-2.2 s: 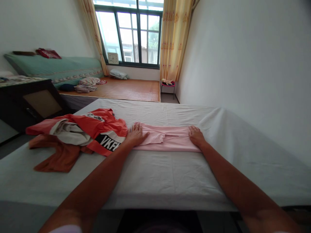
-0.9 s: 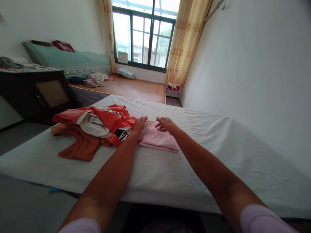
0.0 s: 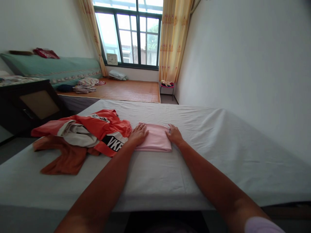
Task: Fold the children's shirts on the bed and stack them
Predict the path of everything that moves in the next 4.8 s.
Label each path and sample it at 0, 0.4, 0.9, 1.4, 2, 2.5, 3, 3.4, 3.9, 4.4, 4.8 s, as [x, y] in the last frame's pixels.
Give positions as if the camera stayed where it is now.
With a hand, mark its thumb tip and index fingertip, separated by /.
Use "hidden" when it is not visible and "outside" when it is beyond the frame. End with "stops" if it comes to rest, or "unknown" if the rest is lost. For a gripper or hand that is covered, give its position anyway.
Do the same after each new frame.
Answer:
light pink shirt: [155, 138] [154, 137] [192, 121] [223, 128] [247, 133] stops
red-orange T-shirt with lettered sleeves: [100, 129] [100, 129] [100, 129] [100, 129] [100, 129] [97, 128] [144, 137] [167, 131] [163, 121] [165, 130] [169, 126]
left hand: [148, 131]/[147, 126] [148, 131]/[147, 127] [144, 126]/[145, 125] [145, 129]/[145, 127] [146, 134]/[148, 130] [130, 131]/[130, 129] [186, 157]/[186, 158] [158, 134]/[161, 131] [129, 114]/[131, 111] [159, 136]/[155, 138] [156, 130]/[156, 130]
right hand: [166, 131]/[167, 125] [163, 130]/[164, 135] [183, 115]/[182, 112] unknown

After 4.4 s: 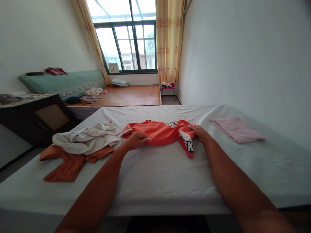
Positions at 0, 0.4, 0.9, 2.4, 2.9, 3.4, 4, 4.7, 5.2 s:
red-orange T-shirt with lettered sleeves: [161, 133] [164, 128] [161, 133] [177, 152] [186, 142] [169, 145] [164, 103] [162, 132] [161, 132]
left hand: [150, 139]/[147, 142] [149, 133]/[149, 134] [133, 123]/[134, 125] [145, 151]/[151, 145] [153, 149]/[152, 151] [141, 132]/[139, 131] [127, 112]/[127, 109] [121, 147]/[125, 147] [128, 131]/[129, 125]
right hand: [186, 127]/[184, 126] [197, 116]/[187, 119] [191, 121]/[188, 122] [207, 110]/[207, 116] unknown

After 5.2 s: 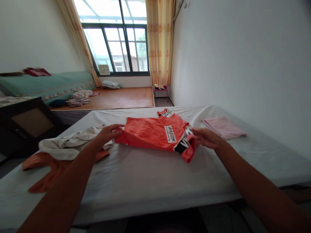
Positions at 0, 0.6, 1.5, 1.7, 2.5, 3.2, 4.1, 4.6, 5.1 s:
left hand: [123, 133]/[124, 127] [128, 134]/[125, 129] [125, 144]/[125, 143] [125, 137]/[123, 137] [125, 135]/[127, 133] [141, 141]/[139, 134] [150, 142]/[151, 136] [149, 142]/[151, 136] unknown
right hand: [193, 131]/[189, 131] [187, 134]/[190, 133] [192, 134]/[191, 133] [191, 129]/[191, 130] [182, 120]/[182, 116] [169, 135]/[170, 128] [165, 145]/[162, 148] [180, 127]/[180, 128] unknown

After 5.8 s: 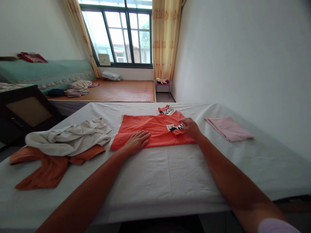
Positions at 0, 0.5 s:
left hand: [149, 140]/[151, 134] [155, 134]/[157, 129]
right hand: [183, 125]/[178, 122] [170, 133]/[169, 127]

